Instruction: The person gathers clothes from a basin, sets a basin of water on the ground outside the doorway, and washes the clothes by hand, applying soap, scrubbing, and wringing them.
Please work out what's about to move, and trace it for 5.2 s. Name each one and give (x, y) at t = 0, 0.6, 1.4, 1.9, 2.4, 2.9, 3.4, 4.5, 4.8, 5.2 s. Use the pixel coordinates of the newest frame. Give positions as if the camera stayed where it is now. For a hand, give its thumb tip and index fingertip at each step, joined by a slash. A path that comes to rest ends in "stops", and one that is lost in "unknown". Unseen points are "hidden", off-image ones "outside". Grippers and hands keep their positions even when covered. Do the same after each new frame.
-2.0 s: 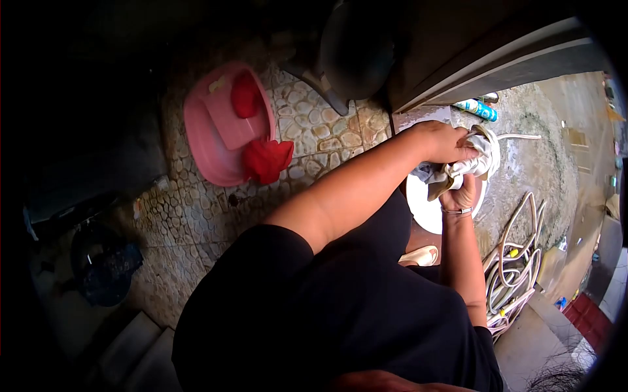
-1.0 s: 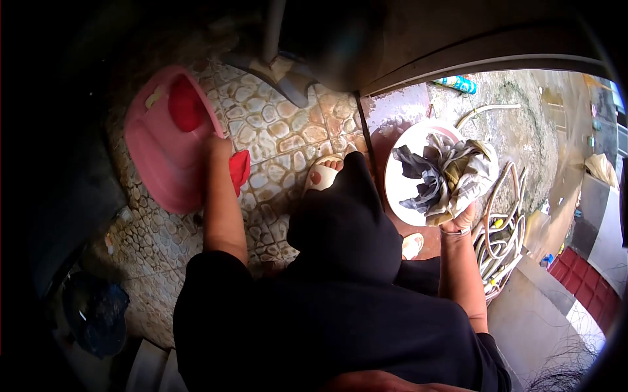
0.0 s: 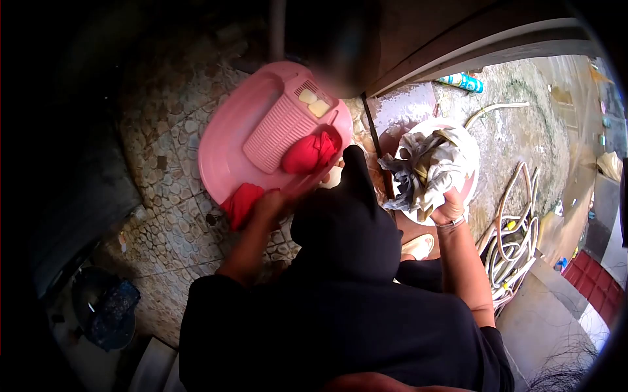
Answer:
bundle of light-colored clothes: (425, 171) (384, 123) (339, 112) (306, 114) (312, 114) (314, 117) (310, 117) (306, 108) stops
gray garment: hidden hidden hidden hidden (343, 113) (343, 113) (340, 113) (409, 158) (461, 216) (479, 222)
balled-up red garment: (310, 153) (320, 147) (301, 115) (303, 127) (305, 139) (305, 139) (305, 139) hidden hidden hidden
left hand: (289, 203)/(286, 198) (310, 168)/(306, 139) (287, 105)/(284, 90) (286, 108)/(280, 94) (300, 122)/(292, 96) (282, 121)/(279, 98) (331, 114)/(325, 91) (457, 177)/(452, 165) (502, 249)/(499, 236) (514, 238)/(509, 232)
right hand: (443, 184)/(434, 166) (386, 143)/(379, 121) (339, 124)/(336, 99) (317, 133)/(321, 103) (376, 152)/(376, 144) (419, 222)/(418, 212) (421, 227)/(421, 217) (459, 253)/(459, 240) (472, 245)/(483, 221) (507, 265)/(505, 264)

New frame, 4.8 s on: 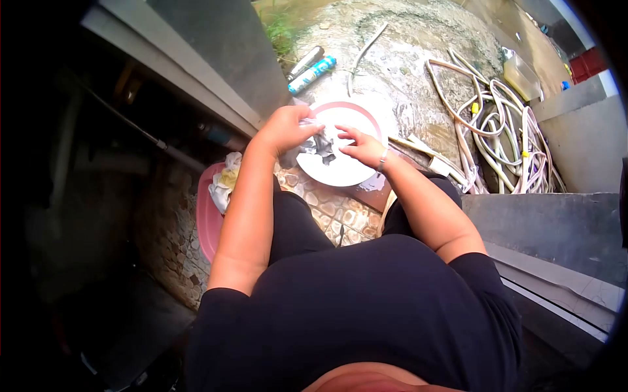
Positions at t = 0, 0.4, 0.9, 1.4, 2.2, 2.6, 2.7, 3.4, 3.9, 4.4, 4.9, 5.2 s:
gray garment: (314, 145) (335, 133) (368, 128) (367, 134) (369, 133) (371, 139) (376, 138) (378, 170) (400, 129) (443, 129) (418, 117) (428, 99)
left hand: (320, 128)/(313, 126) (331, 111)/(323, 114) (380, 118)/(369, 109) (359, 100)/(353, 99) (361, 109)/(371, 100) (369, 116)/(373, 121) (379, 117)/(369, 126) (427, 127)/(412, 133) (442, 88)/(426, 95) (465, 130)/(452, 129) (439, 88)/(426, 87) (453, 121)/(451, 85)
right hand: (340, 149)/(335, 129) (369, 127)/(369, 128) (395, 110)/(394, 111) (400, 143)/(390, 137) (404, 133)/(401, 129) (410, 120)/(403, 121) (413, 122)/(401, 120) (413, 111)/(399, 114) (431, 99)/(417, 97) (456, 102)/(448, 106) (466, 94)/(454, 91) (464, 98)/(455, 96)

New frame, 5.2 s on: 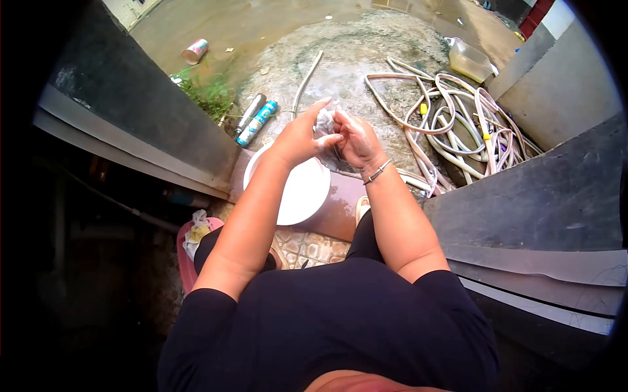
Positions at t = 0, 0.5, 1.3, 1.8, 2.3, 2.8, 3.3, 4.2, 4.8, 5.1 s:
gray garment: (327, 123) (331, 147) (324, 154) (355, 121) (335, 143) (320, 158) (325, 145) (317, 141) stops
left hand: (338, 139)/(329, 104) (327, 118)/(319, 124) (337, 99)/(328, 105) (365, 137)/(372, 127) (335, 106)/(337, 92) (324, 103)/(322, 100) (326, 130)/(314, 128) (308, 131)/(297, 132) (303, 119)/(299, 117) (306, 119)/(299, 118)
right hand: (343, 112)/(332, 114) (341, 119)/(335, 125) (341, 110)/(326, 106) (369, 118)/(359, 126) (343, 109)/(331, 109) (338, 111)/(324, 113) (348, 104)/(338, 110) (335, 116)/(330, 113) (336, 110)/(325, 110) (342, 107)/(331, 109)

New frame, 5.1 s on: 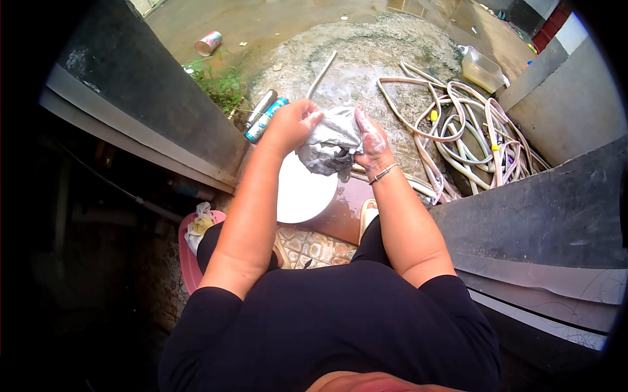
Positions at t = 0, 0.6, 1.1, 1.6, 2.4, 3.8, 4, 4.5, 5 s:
gray garment: (330, 142) (333, 158) (369, 136) (373, 142) (345, 133) (385, 113) (380, 109) (371, 123) (385, 122)
left hand: (320, 118)/(313, 116) (350, 111)/(339, 118) (375, 133)/(360, 138) (376, 135)/(362, 139) (358, 137)/(347, 110) (398, 152)/(389, 148) (394, 144)/(383, 142) (387, 122)/(371, 126) (399, 142)/(387, 144)
right hand: (357, 109)/(346, 110) (347, 117)/(332, 118) (353, 122)/(343, 121) (363, 123)/(344, 122) (359, 115)/(338, 117) (388, 111)/(366, 102) (379, 112)/(361, 106) (375, 115)/(353, 111) (388, 128)/(383, 131)

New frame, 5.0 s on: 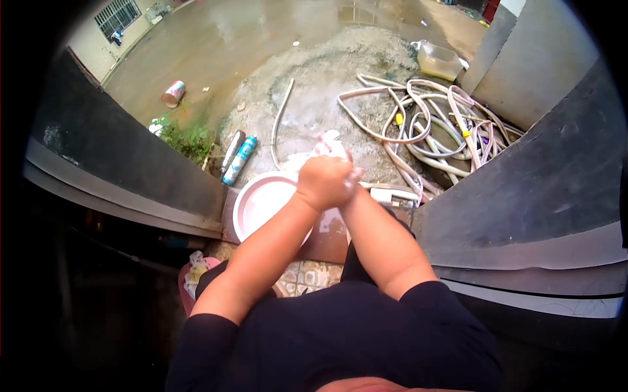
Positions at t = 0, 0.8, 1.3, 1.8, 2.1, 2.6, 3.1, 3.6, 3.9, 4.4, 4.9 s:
gray garment: (332, 145) (328, 148) (347, 142) (353, 138) (359, 126) (358, 118) (343, 126) (329, 126) (331, 126) (329, 127) (322, 134)
left hand: (349, 161)/(337, 165) (327, 167)/(316, 148) (345, 156)/(347, 121) (359, 136)/(349, 125) (351, 127)/(350, 116) (352, 119)/(348, 113) (336, 120)/(328, 117) (309, 124)/(303, 125) (300, 124)/(293, 125) (290, 121)/(283, 122) (285, 117)/(284, 117)
right hand: (337, 149)/(331, 154) (345, 125)/(337, 127) (354, 125)/(341, 121) (357, 114)/(338, 114) (356, 112)/(349, 110) (361, 110)/(354, 108) (348, 117)/(346, 112) (350, 123)/(354, 120) (357, 119)/(363, 117) (362, 114)/(368, 113) (349, 125)/(349, 121)

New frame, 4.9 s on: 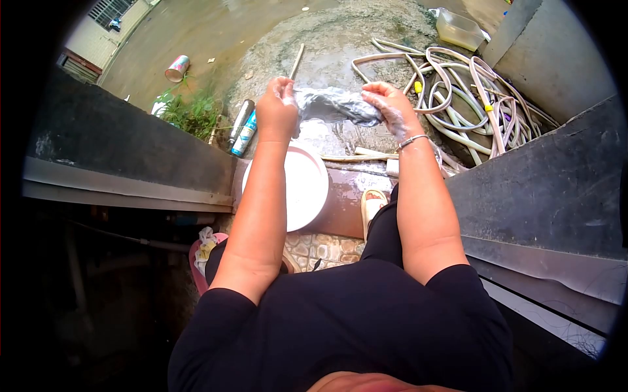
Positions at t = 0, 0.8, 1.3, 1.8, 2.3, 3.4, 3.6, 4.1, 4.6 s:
gray garment: (334, 105) (334, 109) (342, 113) (341, 109) (343, 109) (294, 133) (277, 136) (298, 146) (287, 168)
left hand: (290, 87)/(289, 86) (294, 103)/(292, 101) (329, 128)/(328, 124) (277, 130)/(281, 124) (281, 133)/(283, 133) (254, 116)/(257, 101) (261, 113)/(267, 94) (263, 126)/(268, 112) (260, 166)/(248, 159)
right hand: (365, 94)/(365, 89) (363, 86)/(359, 90) (352, 90)/(348, 92) (405, 78)/(398, 73) (408, 80)/(403, 76) (341, 124)/(339, 115) (326, 140)/(326, 124) (291, 136)/(292, 136) (281, 158)/(286, 160)

